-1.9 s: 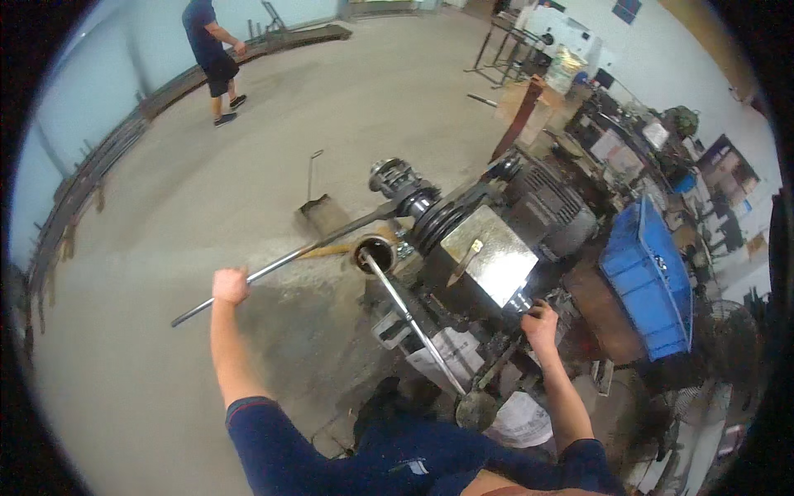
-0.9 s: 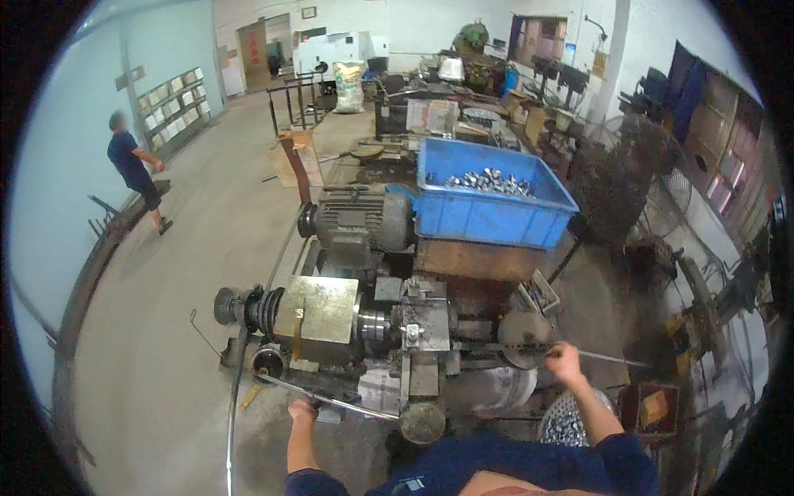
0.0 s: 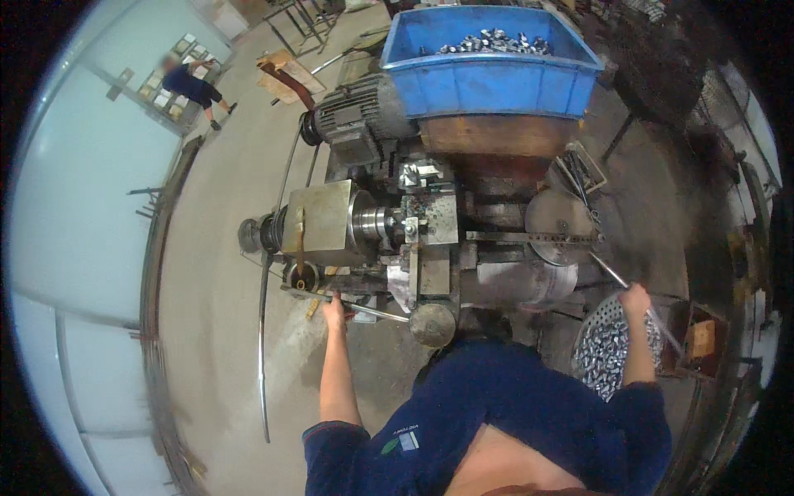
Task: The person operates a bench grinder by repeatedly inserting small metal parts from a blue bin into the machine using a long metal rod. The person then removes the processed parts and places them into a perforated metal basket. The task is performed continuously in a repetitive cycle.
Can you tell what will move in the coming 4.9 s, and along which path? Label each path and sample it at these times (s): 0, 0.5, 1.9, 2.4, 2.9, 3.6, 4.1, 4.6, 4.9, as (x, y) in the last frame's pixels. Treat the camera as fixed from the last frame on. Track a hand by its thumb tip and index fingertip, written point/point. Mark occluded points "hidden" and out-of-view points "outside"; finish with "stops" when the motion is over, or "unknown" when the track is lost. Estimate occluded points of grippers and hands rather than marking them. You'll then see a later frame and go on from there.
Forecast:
long steel clamping lever: (262, 341) (262, 341) (262, 341) (262, 341) (276, 337) (276, 338) (300, 333) (293, 316) (286, 327)
steel feed lever on large disc: (636, 301) (602, 330) (652, 271) stops
small shiny metal part: (397, 224) (397, 224) (397, 224) (397, 224) (397, 217) (391, 220) (396, 220) (437, 37) hidden
left hand: (335, 289)/(341, 301) (331, 291)/(335, 295) (378, 308)/(376, 309) (361, 326)/(354, 321) (288, 382)/(278, 384) (287, 377)/(283, 384) (320, 382)/(312, 385) (310, 353)/(310, 348) (303, 355)/(302, 350)
right hand: (627, 293)/(632, 290) (593, 326)/(602, 325) (582, 343)/(586, 334) (509, 231)/(507, 214) (403, 235)/(403, 226) (396, 236)/(398, 226) (404, 231)/(408, 221) (457, 108)/(438, 73) (586, 229)/(589, 210)

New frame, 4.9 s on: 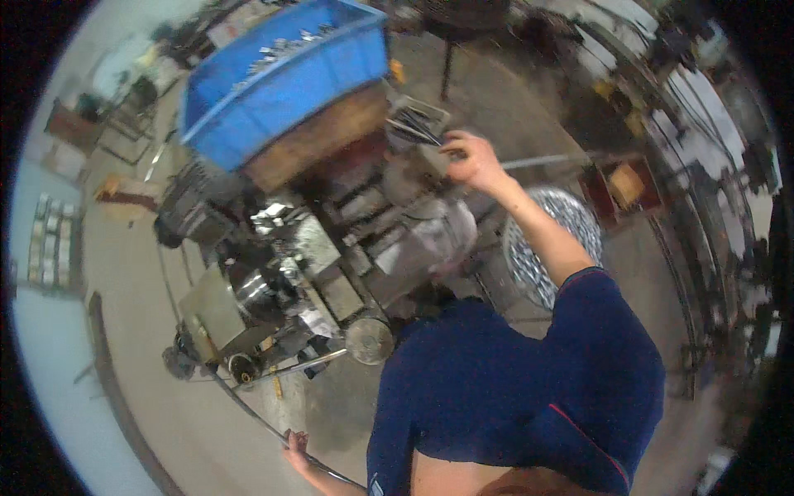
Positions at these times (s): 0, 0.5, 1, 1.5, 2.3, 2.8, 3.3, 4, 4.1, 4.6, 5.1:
long steel clamping lever: (261, 419) (246, 415) (269, 425) (270, 418) (276, 414) (253, 430) (256, 444) stops
steel feed lever on large disc: (543, 160) (543, 160) (543, 160) (543, 160) (543, 160) (543, 160) (543, 160) (543, 164) (537, 165) (540, 242) (534, 234)
small shiny metal part: hidden (519, 253) (508, 240) (281, 272) (273, 267) (283, 256) (278, 273) stops
left hand: (291, 434)/(288, 430) (287, 433)/(284, 427) (292, 433)/(291, 434) (296, 433)/(293, 431) (313, 443)/(311, 445) (272, 463)/(267, 465) (328, 365)/(321, 364) (273, 383)/(278, 384) (271, 382)/(278, 384) (274, 363)/(280, 367) (275, 365)/(285, 373)
right hand: (450, 168)/(443, 149) (515, 270)/(518, 263) (511, 247)/(509, 246) (307, 280)/(290, 276) (277, 272)/(278, 265) (290, 262)/(288, 255) (377, 240)/(369, 228) (527, 172)/(528, 162) (525, 172)/(527, 163) (522, 236)/(527, 229) (521, 231)/(524, 219)

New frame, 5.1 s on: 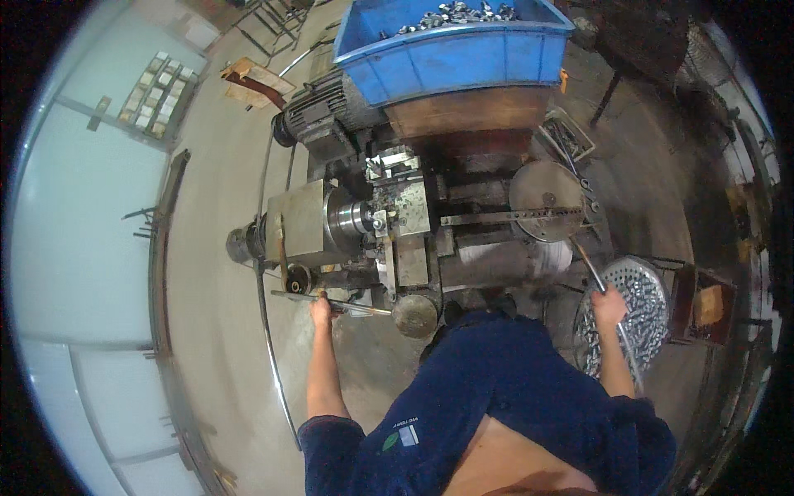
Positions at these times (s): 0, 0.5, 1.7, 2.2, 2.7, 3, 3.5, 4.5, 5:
long steel clamping lever: (269, 353) (269, 353) (269, 353) (276, 349) (291, 348) (299, 342) (286, 315) (282, 316) (276, 312)
steel feed lever on large disc: (608, 304) (646, 223) (649, 231) stops
small shiny metal part: (371, 218) (371, 218) (371, 218) (370, 211) (361, 217) (361, 215) (380, 109) hidden hidden
left hand: (325, 289)/(329, 300) (328, 291)/(335, 299) (367, 299)/(362, 297) (276, 330)/(275, 327) (293, 381)/(303, 389) (313, 378)/(318, 384) (310, 338)/(310, 340) (302, 339)/(303, 341) (294, 337)/(296, 339)
right hand: (599, 293)/(608, 284) (613, 226)/(629, 204) (574, 262)/(577, 251) (379, 220)/(377, 211) (369, 233)/(370, 221) (372, 233)/(373, 222) (398, 138)/(395, 114) (597, 221)/(579, 185) (613, 309)/(621, 300)

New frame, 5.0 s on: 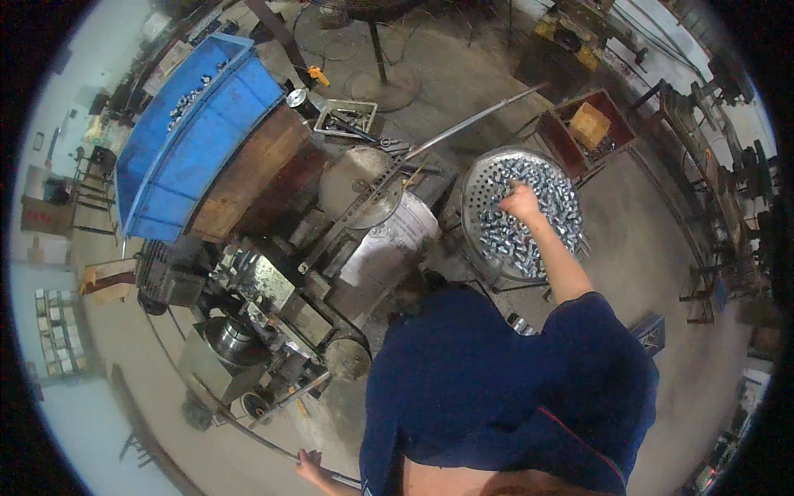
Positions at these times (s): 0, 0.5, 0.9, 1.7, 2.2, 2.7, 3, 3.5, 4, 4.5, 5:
long steel clamping lever: (267, 444) (263, 442) (281, 450) outside outside outside outside (287, 465) (279, 465) (290, 468) (290, 468)
small shiny metal part: hidden (485, 211) (476, 197) (314, 338) (322, 351) (315, 351) (246, 312) (244, 311) (245, 306) (247, 320) (247, 320)
left hand: (299, 450)/(303, 451) (300, 451)/(306, 453) (303, 451)/(307, 453) (301, 349)/(319, 337) (322, 348)/(330, 352) (317, 410)/(310, 405) (325, 473)/(319, 476) (332, 456)/(334, 460) (311, 484)/(307, 486) (293, 467)/(287, 469) (320, 386)/(317, 388)
right hand: (504, 205)/(506, 192) (490, 229)/(488, 220) (483, 216)/(481, 206) (353, 346)/(324, 349) (355, 353)/(331, 358) (327, 348)/(322, 349) (259, 313)/(254, 308) (251, 313)/(251, 306) (253, 310)/(252, 301) (273, 308)/(262, 305) (377, 230)/(368, 221)

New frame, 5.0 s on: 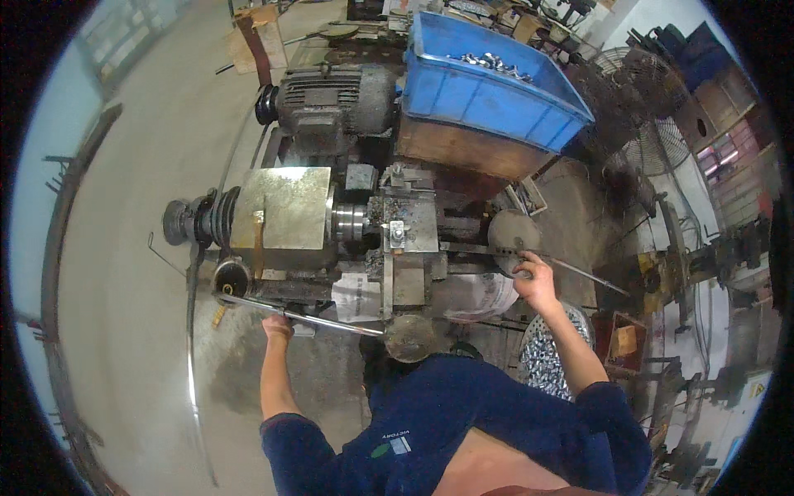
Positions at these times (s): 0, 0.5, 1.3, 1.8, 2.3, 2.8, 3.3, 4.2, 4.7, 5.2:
long steel clamping lever: (191, 360) (191, 360) (191, 360) (191, 360) (191, 360) (191, 360) (191, 360) (198, 357) (237, 362) (225, 337)
steel feed lever on large disc: (587, 274) (587, 279) (551, 337) (557, 328) (586, 271) (589, 280) stops
small shiny metal part: (371, 222) (371, 222) (371, 222) (371, 222) (371, 222) (371, 222) (371, 222) (365, 216) (360, 222) (471, 44)
left hand: (290, 325)/(284, 323) (262, 321)/(261, 320) (270, 305)/(264, 304) (275, 302)/(270, 307) (282, 314)/(284, 322) (293, 320)/(287, 319) (297, 325)/(293, 323) (205, 415)/(211, 420) (256, 424)/(268, 428) (241, 363)/(234, 370)
right hand: (519, 280)/(518, 269) (570, 280)/(576, 269) (541, 328)/(546, 329) (547, 322)/(551, 321) (554, 274)/(568, 257) (529, 339)/(532, 330) (535, 318)/(537, 310) (366, 235)/(365, 225) (368, 240)/(367, 228) (460, 117)/(453, 74)

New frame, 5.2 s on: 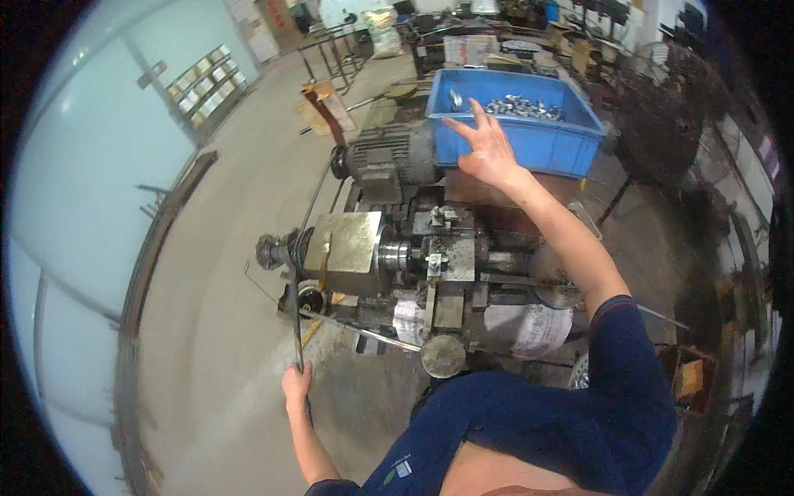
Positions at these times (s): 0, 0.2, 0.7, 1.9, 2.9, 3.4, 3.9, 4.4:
long steel clamping lever: (298, 347) (296, 338) (286, 319) (297, 330) (305, 353) (306, 344) (266, 348) (260, 358)
small shiny metal part: hidden hidden hidden (598, 355) (417, 253) stops
left hand: (306, 366)/(299, 372) (309, 351)/(308, 354) (294, 351)/(295, 355) (308, 354)/(306, 358) (320, 403)/(311, 404) (314, 383)/(311, 387) (254, 374)/(251, 371) (356, 352)/(348, 348)
right hand: (463, 162)/(448, 129) (484, 215)/(473, 179) (551, 383)/(557, 371) (598, 351)/(596, 352) (424, 263)/(426, 258) (412, 260)/(415, 254) (420, 263)/(422, 259) (517, 277)/(515, 266)

